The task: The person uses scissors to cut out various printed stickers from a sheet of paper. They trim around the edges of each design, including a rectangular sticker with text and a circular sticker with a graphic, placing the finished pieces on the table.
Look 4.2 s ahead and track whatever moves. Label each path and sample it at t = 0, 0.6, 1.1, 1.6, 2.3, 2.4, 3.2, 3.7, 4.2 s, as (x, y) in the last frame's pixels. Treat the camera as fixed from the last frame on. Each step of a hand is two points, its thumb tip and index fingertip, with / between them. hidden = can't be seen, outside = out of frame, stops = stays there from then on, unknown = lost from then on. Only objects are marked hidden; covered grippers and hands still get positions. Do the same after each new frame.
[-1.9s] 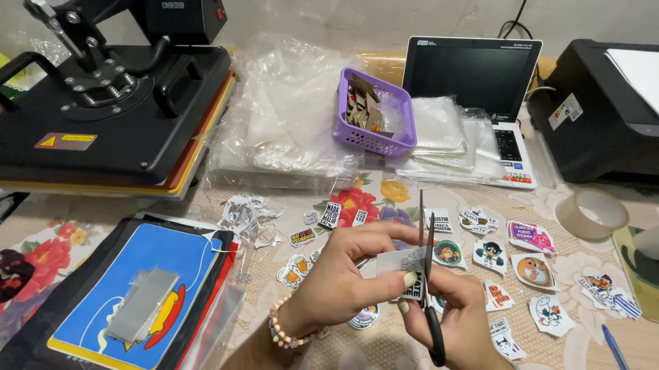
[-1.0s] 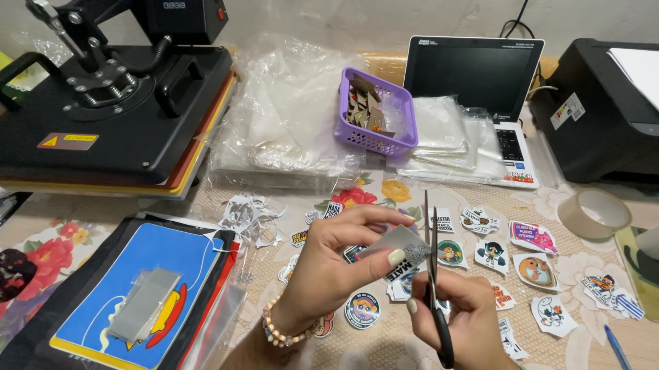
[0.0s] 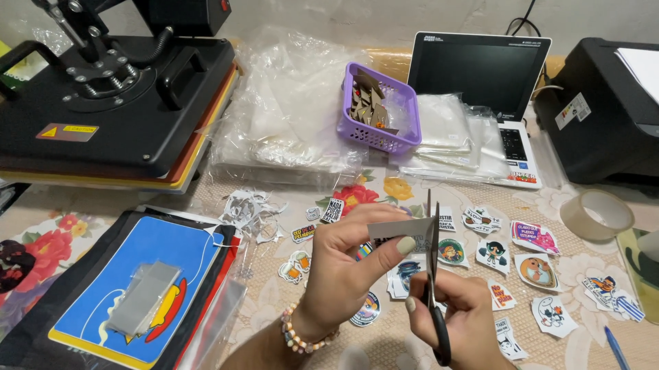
rectangular MATE text sticker: (402, 235) (413, 247) (405, 237) (400, 233) (406, 234) (404, 234) (399, 232) (401, 239) (404, 243)
left hand: (411, 245)/(414, 232) (427, 257)/(426, 241) (413, 245)/(414, 238) (410, 246)/(409, 245) (415, 248)/(419, 242) (415, 248)/(417, 244) (401, 240)/(392, 248) (407, 249)/(407, 243) (412, 255)/(416, 243)
right hand: (408, 299)/(419, 309) (413, 291)/(415, 286) (411, 298)/(418, 301) (409, 299)/(413, 300) (409, 297)/(413, 292) (410, 297)/(413, 294) (406, 306)/(406, 304) (406, 306)/(406, 300) (409, 303)/(413, 304)

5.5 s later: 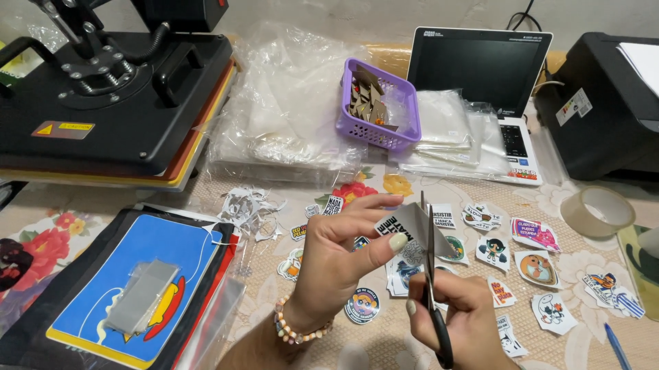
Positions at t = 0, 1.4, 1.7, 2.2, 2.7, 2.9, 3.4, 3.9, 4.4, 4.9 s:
black-handled scissors: (429, 281) (416, 285) (415, 285) (415, 284) (420, 280) (420, 280) (433, 268) (443, 267) stops
rectangular MATE text sticker: (401, 232) (388, 226) (388, 225) (390, 227) (399, 235) (398, 235) (421, 231) (432, 247) stops
blank paper offcut strip: hidden (418, 241) (416, 240) (419, 242) (428, 250) (428, 249) (451, 237) (462, 252) stops
left hand: (403, 241)/(403, 240) (392, 235)/(384, 236) (389, 235)/(384, 235) (394, 235)/(389, 236) (403, 245)/(390, 252) (403, 245)/(390, 251) (420, 249)/(415, 248) (432, 262)/(424, 264) stops
right hand: (409, 301)/(411, 302) (401, 307)/(404, 311) (400, 306)/(401, 308) (395, 307)/(401, 310) (398, 304)/(404, 308) (398, 301)/(406, 306) (409, 290)/(406, 280) (414, 287)/(417, 286) (417, 285)/(425, 291) (420, 288)/(423, 290)

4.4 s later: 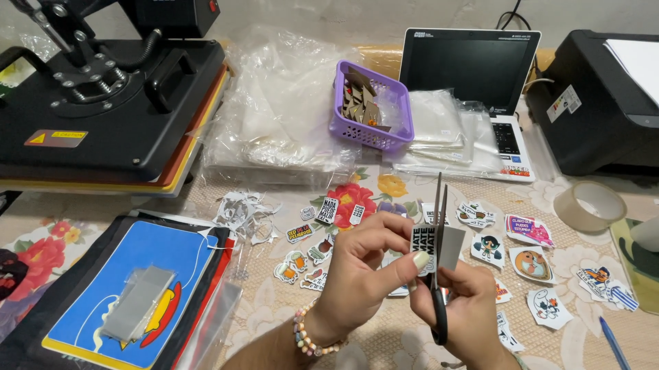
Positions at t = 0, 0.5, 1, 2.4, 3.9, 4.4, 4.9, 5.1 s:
black-handled scissors: (436, 261) (438, 263) (439, 265) (442, 260) (434, 263) (433, 263) (422, 263) (414, 267)
rectangular MATE text sticker: (423, 243) (422, 243) (416, 226) (427, 240) (412, 233) (411, 233) (406, 234) (393, 237)
left hand: (422, 258)/(417, 260) (421, 258)/(416, 258) (402, 232)/(410, 227) (407, 246)/(405, 247) (392, 230)/(390, 232) (391, 228)/(388, 230) (385, 229)/(385, 232) (375, 230)/(375, 234)
right hand: (411, 282)/(418, 287) (414, 285)/(417, 287) (413, 286)/(423, 293) (410, 283)/(441, 225) (407, 286)/(410, 281) (405, 286)/(418, 295) (400, 289)/(413, 297) (398, 290)/(406, 295)

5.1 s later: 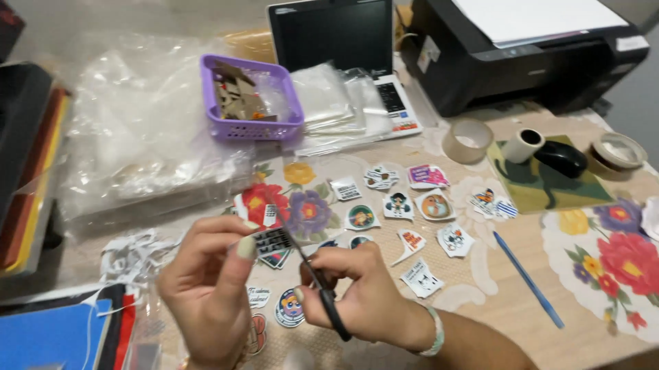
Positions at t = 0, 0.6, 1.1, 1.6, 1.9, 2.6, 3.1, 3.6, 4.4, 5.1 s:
black-handled scissors: (306, 262) (280, 256) (330, 267) (438, 334) (454, 357) (450, 355) (438, 342) (440, 342) (458, 341) (378, 274)
rectangular MATE text sticker: (270, 243) (239, 248) (299, 247) (425, 308) (447, 328) (441, 331) (424, 316) (426, 316) (421, 307) (340, 319)
left hand: (246, 243)/(249, 246) (222, 244)/(225, 253) (278, 252)/(277, 253) (409, 303)/(406, 309) (432, 322)/(425, 328) (427, 324)/(422, 329) (410, 312)/(409, 316) (413, 308)/(410, 311) (410, 299)/(405, 304) (328, 317)/(327, 315)
right hand: (296, 292)/(304, 294) (299, 297)/(302, 286) (328, 299)/(339, 298) (415, 357)/(427, 368) outside outside/(435, 367) (418, 360)/(423, 355) (426, 360)/(433, 366) (429, 353)/(440, 358) (357, 310)/(364, 297)

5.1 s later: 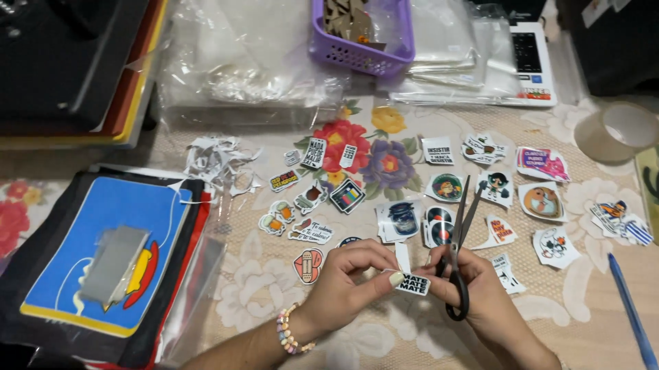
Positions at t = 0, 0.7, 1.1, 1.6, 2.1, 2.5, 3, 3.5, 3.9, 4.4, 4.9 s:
black-handled scissors: (454, 250) (277, 156) (364, 144) (378, 225) (339, 124) (360, 135) (429, 201) (431, 209) (430, 211) (441, 214) (461, 194)
rectangular MATE text sticker: (413, 284) (331, 287) (296, 257) (346, 262) (346, 154) stops
blank paper offcut strip: (403, 257) (258, 185) (229, 157) stops
left hand: (399, 277)/(396, 275) (314, 292)/(315, 288) (282, 265)/(285, 254) (334, 267)/(337, 257) (283, 277)/(287, 268) (266, 243)/(274, 232) (284, 197)/(268, 197) (265, 194)/(266, 201) (231, 153)/(234, 162) (216, 129)/(209, 141) (434, 281)/(453, 291)
right hand: (419, 277)/(430, 267) (255, 176)/(264, 163) (331, 176)/(341, 166) (355, 255)/(363, 239) (354, 138)/(350, 137) (383, 158)/(367, 136) (415, 217)/(421, 198) (437, 222)/(431, 196) (425, 218)/(423, 205) (423, 212)/(442, 194) (432, 208)/(453, 213)

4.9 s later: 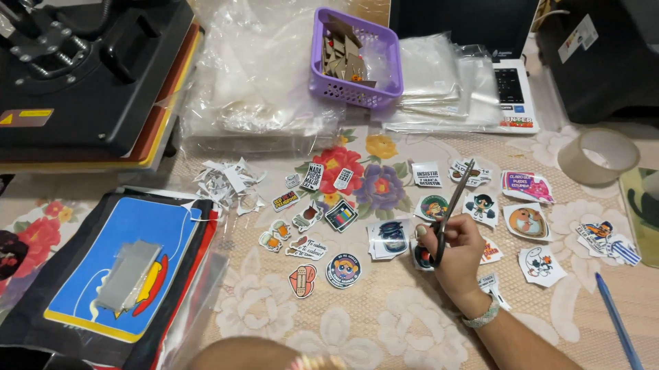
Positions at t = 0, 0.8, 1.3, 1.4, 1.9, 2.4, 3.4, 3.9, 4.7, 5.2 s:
black-handled scissors: (448, 214) (481, 223) (480, 219) (480, 221) (487, 219) (484, 209) (545, 229) (604, 228) (480, 226) (438, 205)
round vinyl record sticker: (423, 256) (423, 256) (423, 256) (423, 256) (423, 256) (423, 256) (423, 256) (431, 258) (427, 241) (370, 223)
left hand: (386, 273)/(415, 290) (429, 196)/(432, 186) (386, 231)/(388, 222) (380, 217)/(386, 222) (388, 212)/(382, 211) (318, 229)/(320, 226) (429, 264)/(419, 247) (416, 255)/(423, 246) (421, 231)/(422, 216) (367, 199)/(371, 177)
right hand: (422, 227)/(442, 232) (425, 229)/(457, 205) (438, 226)/(467, 200) (439, 227)/(467, 202) (445, 223)/(471, 201) (451, 221)/(465, 205) (511, 250)/(533, 242) (560, 238)/(598, 234) (456, 258)/(469, 227) (389, 235)/(416, 210)

